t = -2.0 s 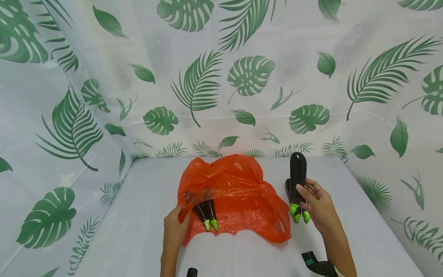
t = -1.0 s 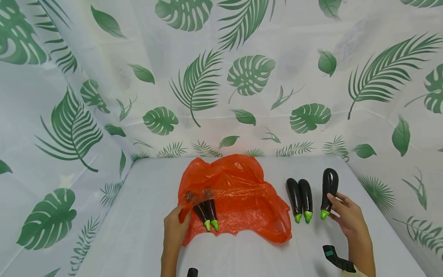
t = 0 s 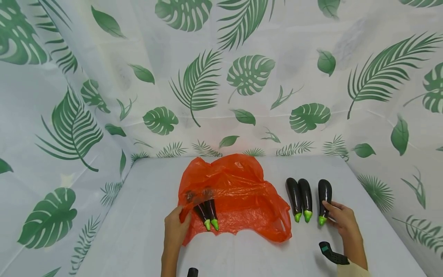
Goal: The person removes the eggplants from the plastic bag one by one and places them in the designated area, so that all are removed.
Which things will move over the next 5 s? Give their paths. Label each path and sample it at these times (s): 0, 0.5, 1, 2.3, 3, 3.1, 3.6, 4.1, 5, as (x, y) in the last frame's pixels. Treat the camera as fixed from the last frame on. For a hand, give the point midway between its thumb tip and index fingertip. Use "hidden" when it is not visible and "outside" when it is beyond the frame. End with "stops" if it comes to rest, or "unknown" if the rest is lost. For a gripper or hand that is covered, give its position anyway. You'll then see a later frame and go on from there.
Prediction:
dark purple eggplant with green stem: (325, 200) (320, 199) (317, 199) stops
right hand: (334, 201) (329, 200) (328, 198) (327, 200) (313, 186) (303, 184) (250, 229) (230, 213) (219, 209)

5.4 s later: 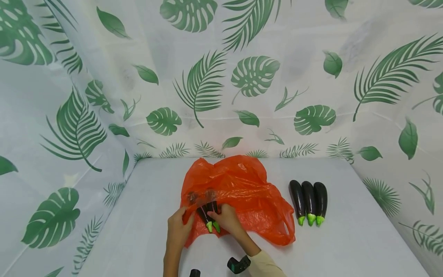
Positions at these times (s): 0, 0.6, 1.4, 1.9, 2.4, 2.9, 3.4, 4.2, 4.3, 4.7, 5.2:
dark purple eggplant with green stem: (213, 209) (213, 209) (218, 212) (220, 215) (217, 230) (217, 238) (226, 225) (266, 202) (272, 198) (302, 190) (332, 192)
right hand: (219, 214) (220, 211) (226, 213) (227, 217) (224, 231) (225, 239) (234, 226) (270, 204) (276, 202) (308, 187) (341, 188)

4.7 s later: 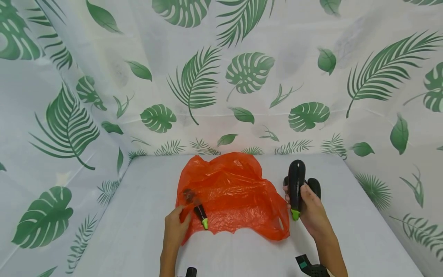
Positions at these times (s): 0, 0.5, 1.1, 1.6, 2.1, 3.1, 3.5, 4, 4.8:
dark purple eggplant with green stem: (296, 186) (325, 187) (336, 197) (331, 198) (328, 198) (324, 197) stops
right hand: (302, 183) (334, 184) (343, 193) (338, 197) (338, 198) (335, 197) (334, 197) (338, 195) (328, 172)

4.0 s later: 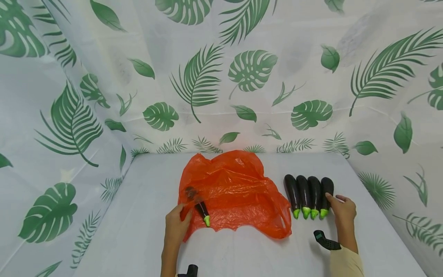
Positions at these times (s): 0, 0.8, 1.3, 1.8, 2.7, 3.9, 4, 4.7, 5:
dark purple eggplant with green stem: (199, 205) (199, 205) (199, 205) (199, 205) (199, 205) (202, 210) (203, 210) (209, 232) (219, 237)
right hand: (341, 194) (330, 170) (271, 187) (229, 218) (210, 209) (211, 213) (212, 215) (219, 232) (230, 237)

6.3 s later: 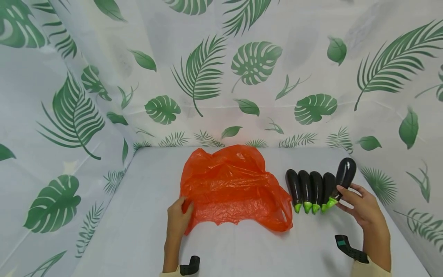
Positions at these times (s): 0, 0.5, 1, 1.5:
dark purple eggplant with green stem: (343, 180) (345, 190) (341, 191) (341, 191)
right hand: (345, 184) (353, 193) (349, 196) (349, 195)

